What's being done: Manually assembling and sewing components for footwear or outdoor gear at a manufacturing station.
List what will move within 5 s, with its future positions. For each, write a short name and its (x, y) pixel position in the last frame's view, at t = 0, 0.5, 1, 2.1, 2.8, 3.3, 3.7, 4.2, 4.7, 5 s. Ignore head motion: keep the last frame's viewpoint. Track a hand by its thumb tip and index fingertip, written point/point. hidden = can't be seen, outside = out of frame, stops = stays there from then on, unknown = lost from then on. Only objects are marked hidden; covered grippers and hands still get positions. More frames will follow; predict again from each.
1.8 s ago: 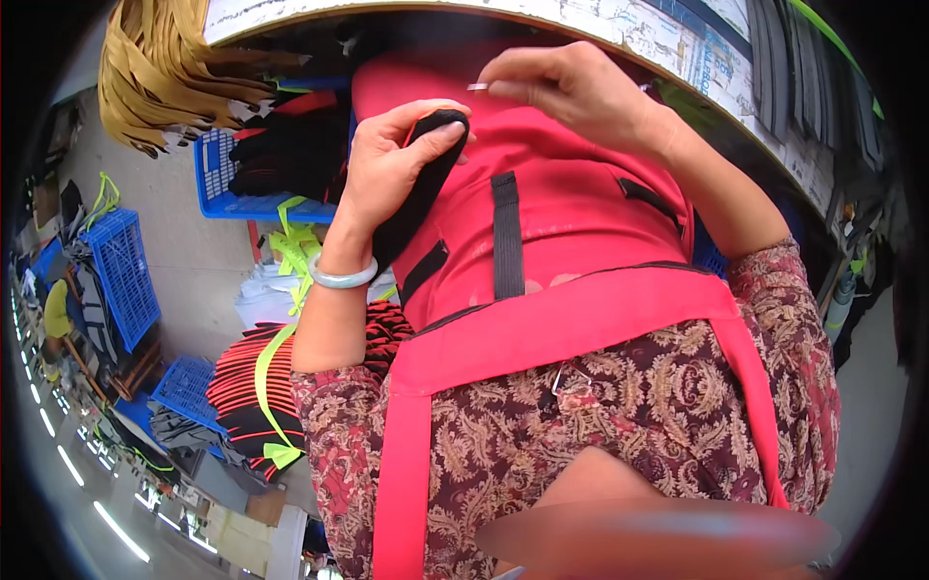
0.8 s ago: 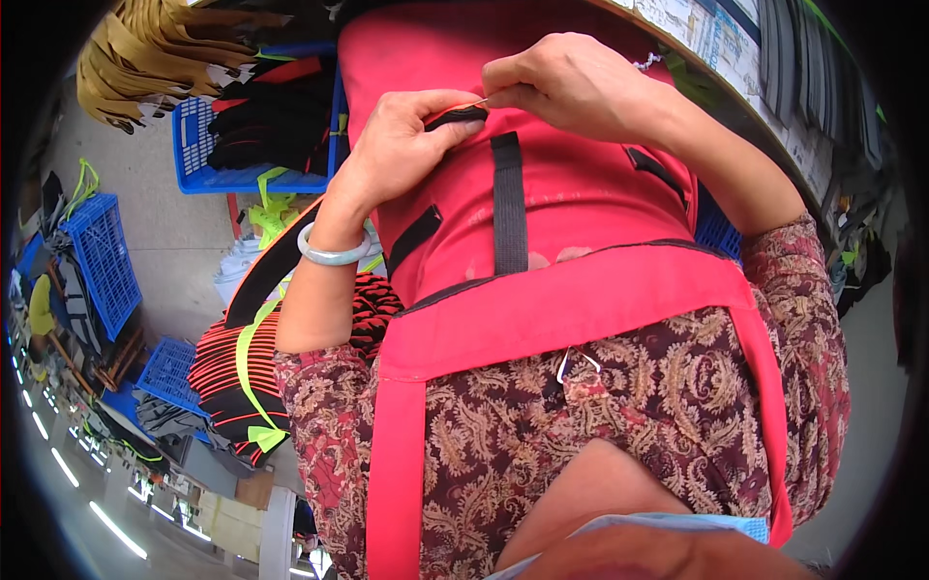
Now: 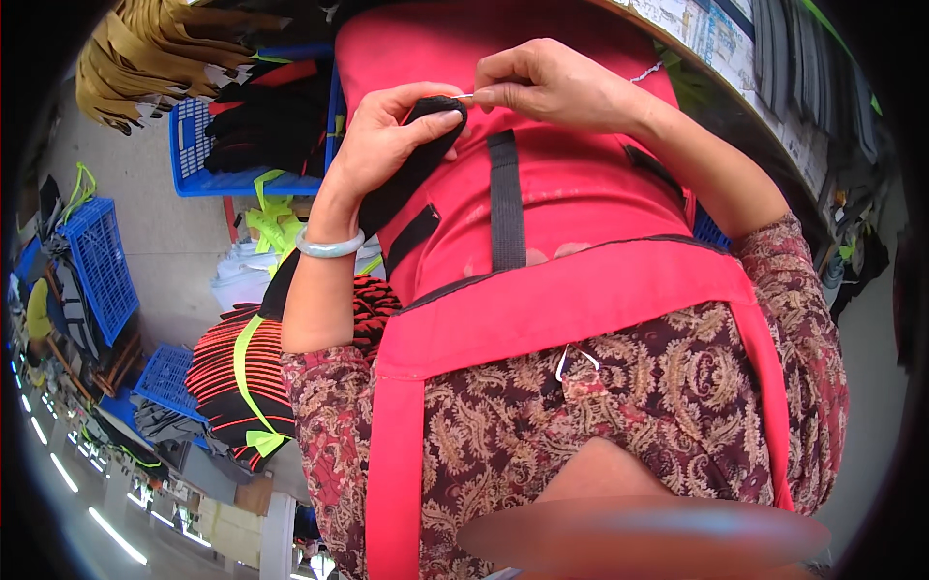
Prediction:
black padded strap with red backing: (370, 215) (377, 215) (378, 214) (388, 213) (361, 179) (194, 141) (286, 59) (291, 52) (356, 95) (292, 112)
yellow-handled awl: (470, 96) (472, 58) (473, 89) (487, 56) outside stops
left hand: (455, 116)/(464, 99) (442, 103)/(452, 92) (473, 114)/(483, 106) (466, 116)/(476, 109) (395, 131)/(388, 110) (378, 52)/(370, 34) (377, 45)/(400, 35) (383, 48)/(409, 30) (415, 78)/(386, 26) (306, 23)/(302, 27)
right hand: (479, 97)/(492, 96) (475, 61)/(489, 80) (486, 87)/(492, 80) (500, 59)/(512, 70) (462, 26)/(463, 23) (413, 46)/(429, 44) (418, 26)/(426, 34) (413, 43)/(410, 45) (450, 50)/(463, 29) outside

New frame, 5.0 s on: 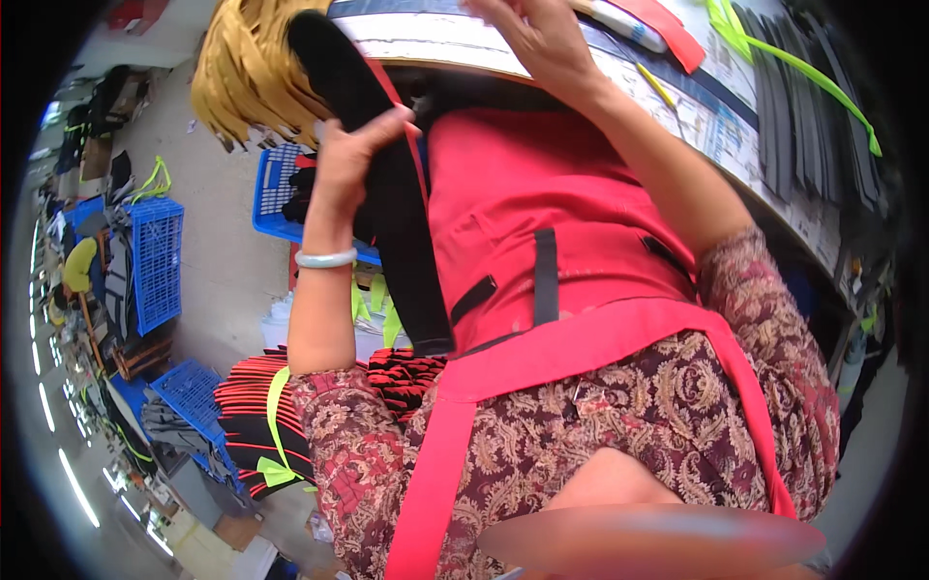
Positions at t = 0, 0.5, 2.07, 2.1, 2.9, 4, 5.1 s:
black padded strap with red backing: (389, 181) (379, 172) (358, 185) (358, 182) (361, 167) (394, 200) (338, 200)
left hand: (410, 111)/(405, 113) (341, 112)/(339, 110) (398, 152)/(409, 148) (396, 151)/(408, 146) (420, 140)/(440, 127) (285, 212)/(297, 200) (417, 207)/(404, 197)
right hand: (465, 17)/(462, 17) (434, 210)/(435, 202) (458, 168)/(459, 163) (456, 171)/(455, 165) (474, 158)/(467, 155) (473, 196)/(466, 190) (438, 184)/(440, 183)

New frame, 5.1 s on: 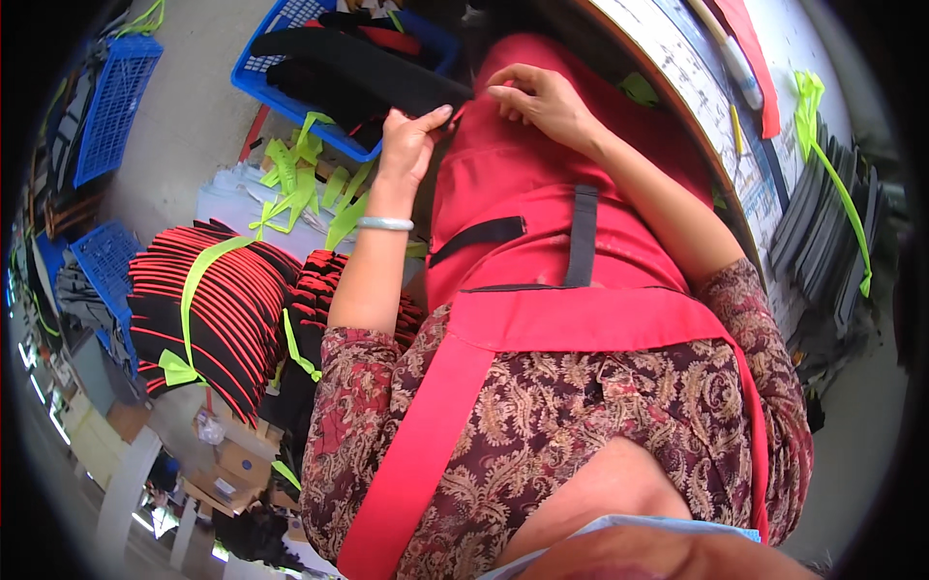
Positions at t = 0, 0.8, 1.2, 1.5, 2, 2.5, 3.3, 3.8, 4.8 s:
red and black fabric strap sleeve: (740, 36) outside (656, 2) (688, 68) (623, 127) (609, 111) (516, 64) (539, 28) (529, 24)
gray foam padding strip: hidden (830, 228) (830, 228) (830, 228) (798, 206) (725, 64) (619, 48) (699, 176) (682, 156)
left hand: (447, 109)/(436, 93) (412, 128)/(413, 121) outside outside (503, 37)/(495, 20) (518, 48)/(496, 23) (467, 22)/(473, 15) (491, 3)/(523, 9) (492, 17)/(541, 13)
right hand: (493, 94)/(491, 95) (765, 99)/(768, 83) (717, 145)/(712, 135) (753, 194)/(746, 187) (770, 242)/(786, 228) (715, 193)/(709, 162) (569, 87)/(574, 17) (544, 91)/(563, 36) (540, 46)/(568, 37)

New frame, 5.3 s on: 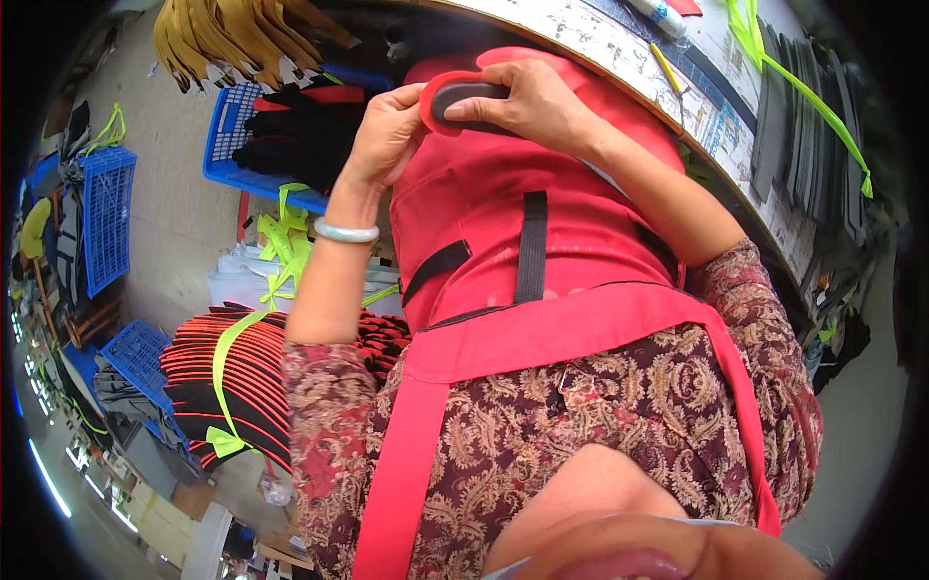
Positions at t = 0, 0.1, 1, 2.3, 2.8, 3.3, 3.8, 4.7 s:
red and black fabric strap sleeve: (453, 81) (454, 83) (462, 97) (476, 71) (366, 35) (412, 65) (401, 74) (392, 68)
gray foam padding strip: (595, 171) (589, 164) (584, 163) (592, 149) (596, 157) (602, 204) (585, 171) (567, 167)
left hand: (431, 89)/(449, 83) (441, 97)/(459, 91) (454, 118)/(471, 105) (503, 111)/(511, 125) (387, 10)/outside (434, 45)/(461, 39) (425, 44)/(472, 45) (447, 56)/(457, 58)
right hand: (450, 115)/(472, 99) (459, 120)/(481, 103) (466, 130)/(469, 113) (496, 74)/(498, 53) (454, 41)/outside (493, 133)/(471, 80) (487, 114)/(446, 71) (484, 124)/(453, 93)

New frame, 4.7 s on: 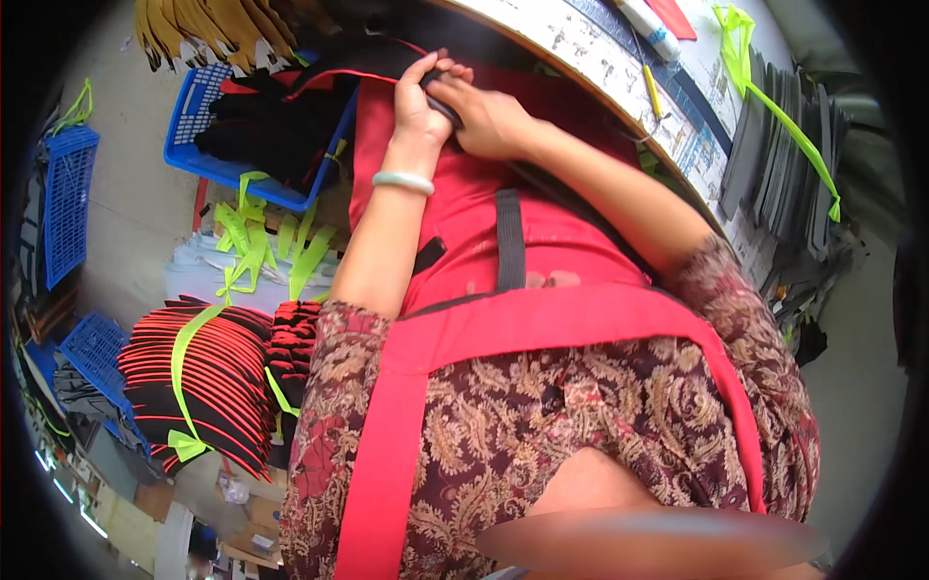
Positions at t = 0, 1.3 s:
gray foam padding strip: (544, 181) (470, 135)
right hand: (460, 127)/(432, 92) (470, 141)/(447, 112)

